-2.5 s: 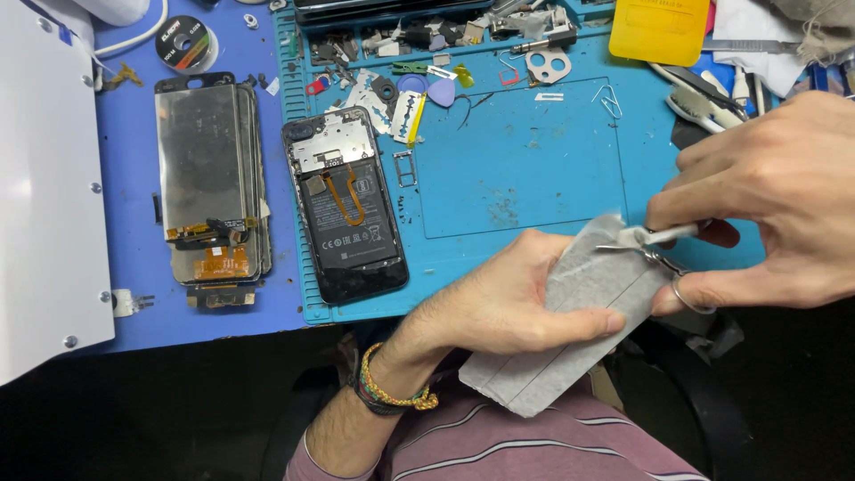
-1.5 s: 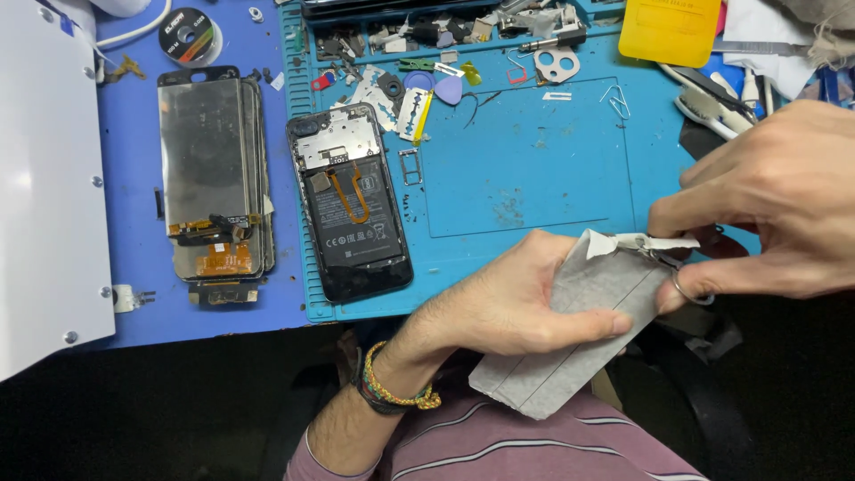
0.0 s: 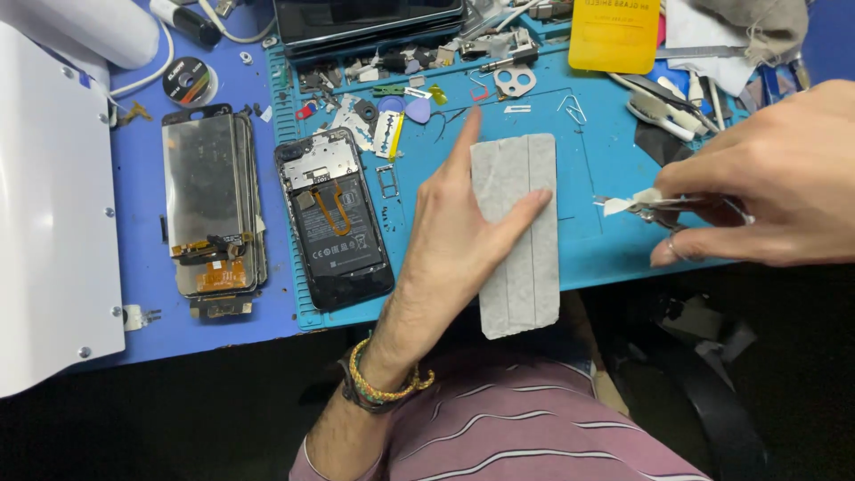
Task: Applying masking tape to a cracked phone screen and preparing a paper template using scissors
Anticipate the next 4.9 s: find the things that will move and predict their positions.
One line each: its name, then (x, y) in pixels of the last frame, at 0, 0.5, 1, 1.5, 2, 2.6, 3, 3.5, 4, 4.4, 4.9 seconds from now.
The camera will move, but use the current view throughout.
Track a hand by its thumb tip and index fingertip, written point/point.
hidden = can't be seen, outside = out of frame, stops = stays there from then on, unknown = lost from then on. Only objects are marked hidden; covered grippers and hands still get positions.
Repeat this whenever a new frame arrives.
small metal scissors: (671, 214) (600, 227) (655, 190) stops
masking tape offcut: (628, 203) (565, 227) (558, 230) (549, 234) (566, 252) (555, 363) (565, 373) (590, 395) (613, 415) (631, 431) hidden
left hand: (542, 196)/(468, 108) (609, 245)/(594, 174) (461, 248)/(496, 218) (505, 256)/(529, 224) (504, 281)/(547, 240) (538, 443)/(548, 377) (549, 397)/(569, 381) (563, 333)/(588, 298) (576, 383)/(605, 344) outside/(649, 476) (485, 369)/(504, 348)
right hand: (654, 254)/(687, 222) (617, 265)/(618, 216) (711, 190)/(645, 149) (558, 240)/(559, 218) (561, 262)/(575, 238) (539, 343)/(554, 345) (567, 361)/(638, 305) (568, 332)/(599, 311) (599, 307)/(620, 288) (645, 454)/(650, 409) (767, 334)/(765, 339)

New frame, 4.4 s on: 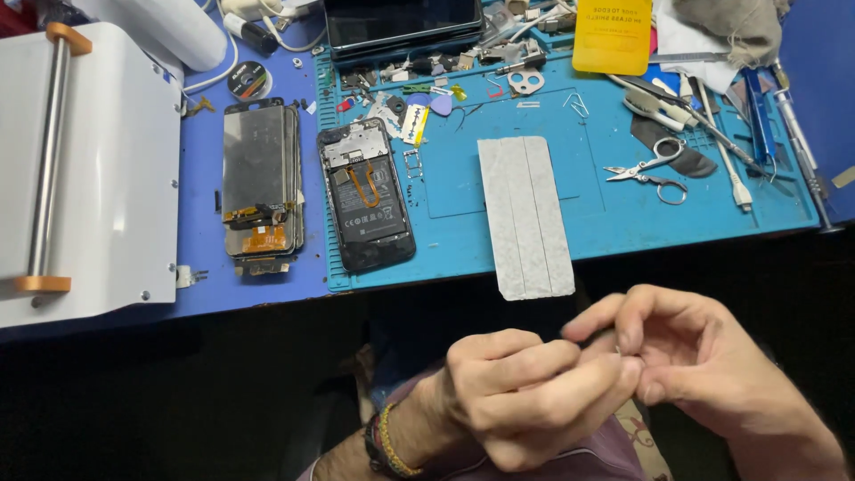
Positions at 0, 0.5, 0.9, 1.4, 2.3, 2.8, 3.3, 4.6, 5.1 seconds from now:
phone covered in masking tape: (526, 218) (526, 218) (526, 218) (529, 214) (526, 152) (502, 174) (497, 182) (500, 188) (505, 189)
small metal scissors: (647, 172) (647, 172) (647, 172) (647, 172) (647, 172) (647, 172) (638, 174) (617, 217) (619, 215)
left hand: (601, 385)/(630, 372) (491, 296)/(508, 277) (476, 268)/(461, 232) (532, 218)/(461, 124) (384, 200)/(420, 125) (536, 156)/(524, 129) (548, 168)/(549, 143) (556, 173)/(557, 152) (559, 176)/(564, 155)
right hand: (634, 383)/(640, 350) (770, 329)/(768, 335) (736, 395)/(753, 413) (790, 364)/(794, 353) (607, 170)/(632, 155) (705, 164)/(675, 154) (692, 188)/(642, 156) (584, 245)/(622, 212) (585, 251)/(627, 212)

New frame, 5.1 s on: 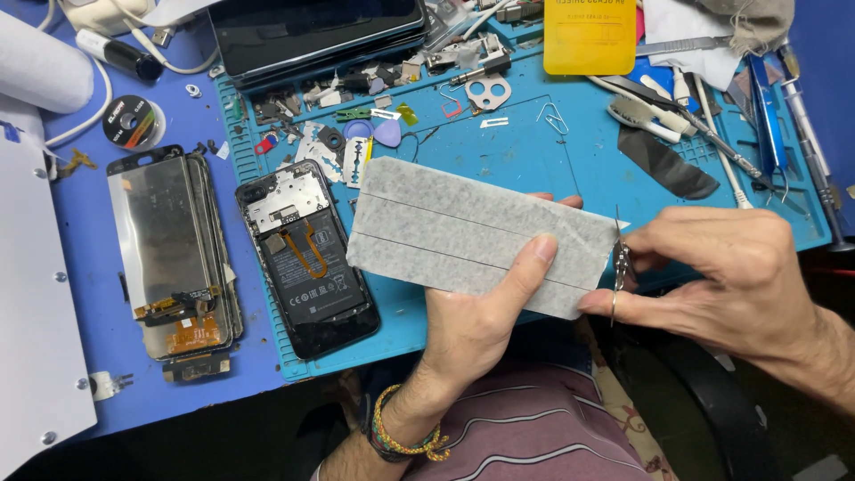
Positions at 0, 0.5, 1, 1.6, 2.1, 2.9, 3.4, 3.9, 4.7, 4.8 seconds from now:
phone covered in masking tape: (481, 239) (491, 242) (492, 242) (500, 241) (536, 258) (523, 304) (542, 336) (532, 305) (487, 285) (492, 287)
small metal scissors: (621, 265) (646, 268) (654, 297) (675, 256) (676, 223) (684, 204) stops
left hand: (549, 244)/(551, 206) (562, 254)/(566, 216) (559, 255)/(562, 214) (570, 263)/(573, 224) (601, 294)/(582, 240) (555, 329)/(508, 224) (558, 263)/(535, 260) (527, 223)/(497, 245) (453, 204)/(434, 215) (468, 206)/(449, 216)
right hand: (583, 310)/(630, 261) (614, 311)/(653, 266) (632, 350)/(643, 289) (642, 308)/(668, 256) (706, 237)/(677, 198) (572, 306)/(587, 302) (581, 317)/(592, 321) (581, 272)/(593, 289) (621, 330)/(603, 309) (596, 330)/(594, 336)

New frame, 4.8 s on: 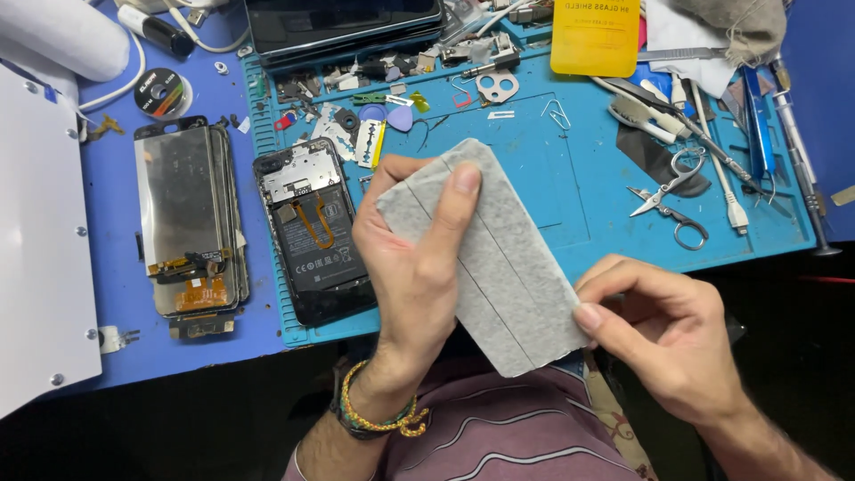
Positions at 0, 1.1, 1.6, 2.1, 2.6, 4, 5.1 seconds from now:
phone covered in masking tape: (485, 259) (499, 276) (484, 260) (547, 328) (469, 255) (516, 351) (500, 348)
left hand: (467, 174)/(449, 187) (473, 196)/(456, 217) (453, 176)/(437, 197) (545, 242)/(518, 257) (443, 174)/(431, 186) (444, 316)/(565, 324) (473, 314)/(557, 311)
right hand: (581, 310)/(579, 317) (582, 319)/(605, 340) (634, 320)/(647, 338) (566, 224)/(572, 252) (571, 306)/(581, 325) (553, 108)/(545, 98) (561, 105)/(555, 93)

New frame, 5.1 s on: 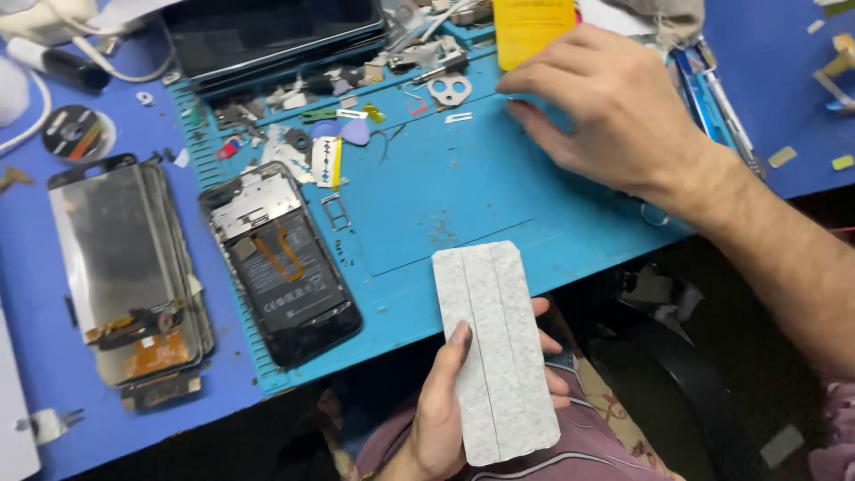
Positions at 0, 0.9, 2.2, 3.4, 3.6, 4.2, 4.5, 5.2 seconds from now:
phone covered in masking tape: (496, 351) (498, 345) (502, 331) (500, 325) (503, 327) (501, 296) (512, 296) (503, 297)
small camera lens cover with holes: (449, 90) (536, 164) (515, 248) (511, 305) (506, 264) (494, 232) (505, 238) (497, 238)
left hand: (464, 321)/(544, 303) (445, 313)/(550, 300) (440, 307)/(556, 297) (468, 296)/(546, 290) (501, 348)/(529, 326) (506, 361)/(531, 346) (530, 361)/(546, 349) (512, 337)/(530, 362)
right hand: (519, 97)/(512, 86) (545, 175)/(522, 136) (542, 248)/(529, 243) (552, 344)/(510, 295) (536, 288)/(510, 263) (515, 233)/(496, 229) (531, 251)/(504, 233) (522, 258)/(493, 238)

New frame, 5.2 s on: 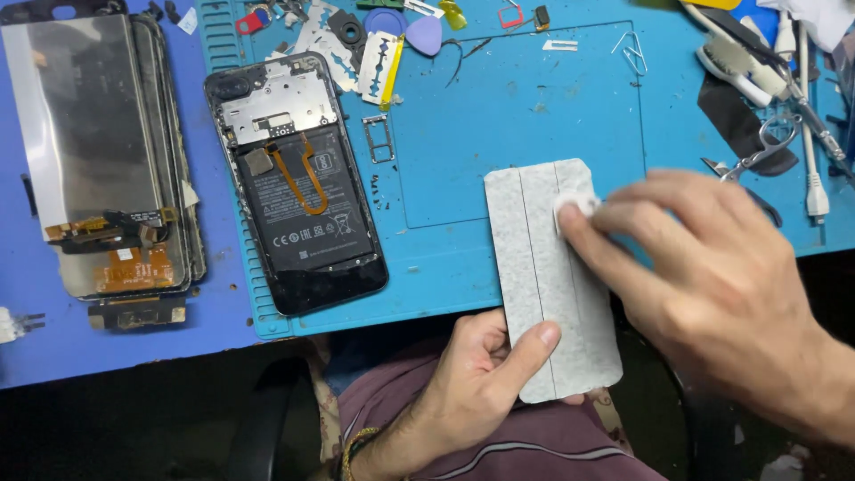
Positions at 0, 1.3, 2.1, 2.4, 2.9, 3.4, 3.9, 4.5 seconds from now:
small camera lens cover with holes: (576, 214) (551, 276) (532, 294) (531, 284) (541, 303) (532, 281) (515, 259) (509, 270)
left hand: (554, 330)/(566, 360) (551, 339)/(559, 343) (553, 348)/(541, 357) (554, 346)/(543, 354) (558, 344)/(549, 348) (557, 349)/(545, 352) (557, 351)/(538, 358) (557, 352)/(533, 361)
right hand: (602, 246)/(569, 211) (600, 281)/(545, 247) (591, 299)/(530, 263) (592, 290)/(528, 262) (605, 310)/(538, 271) (596, 294)/(527, 259) (578, 284)/(510, 251) (564, 300)/(506, 259)

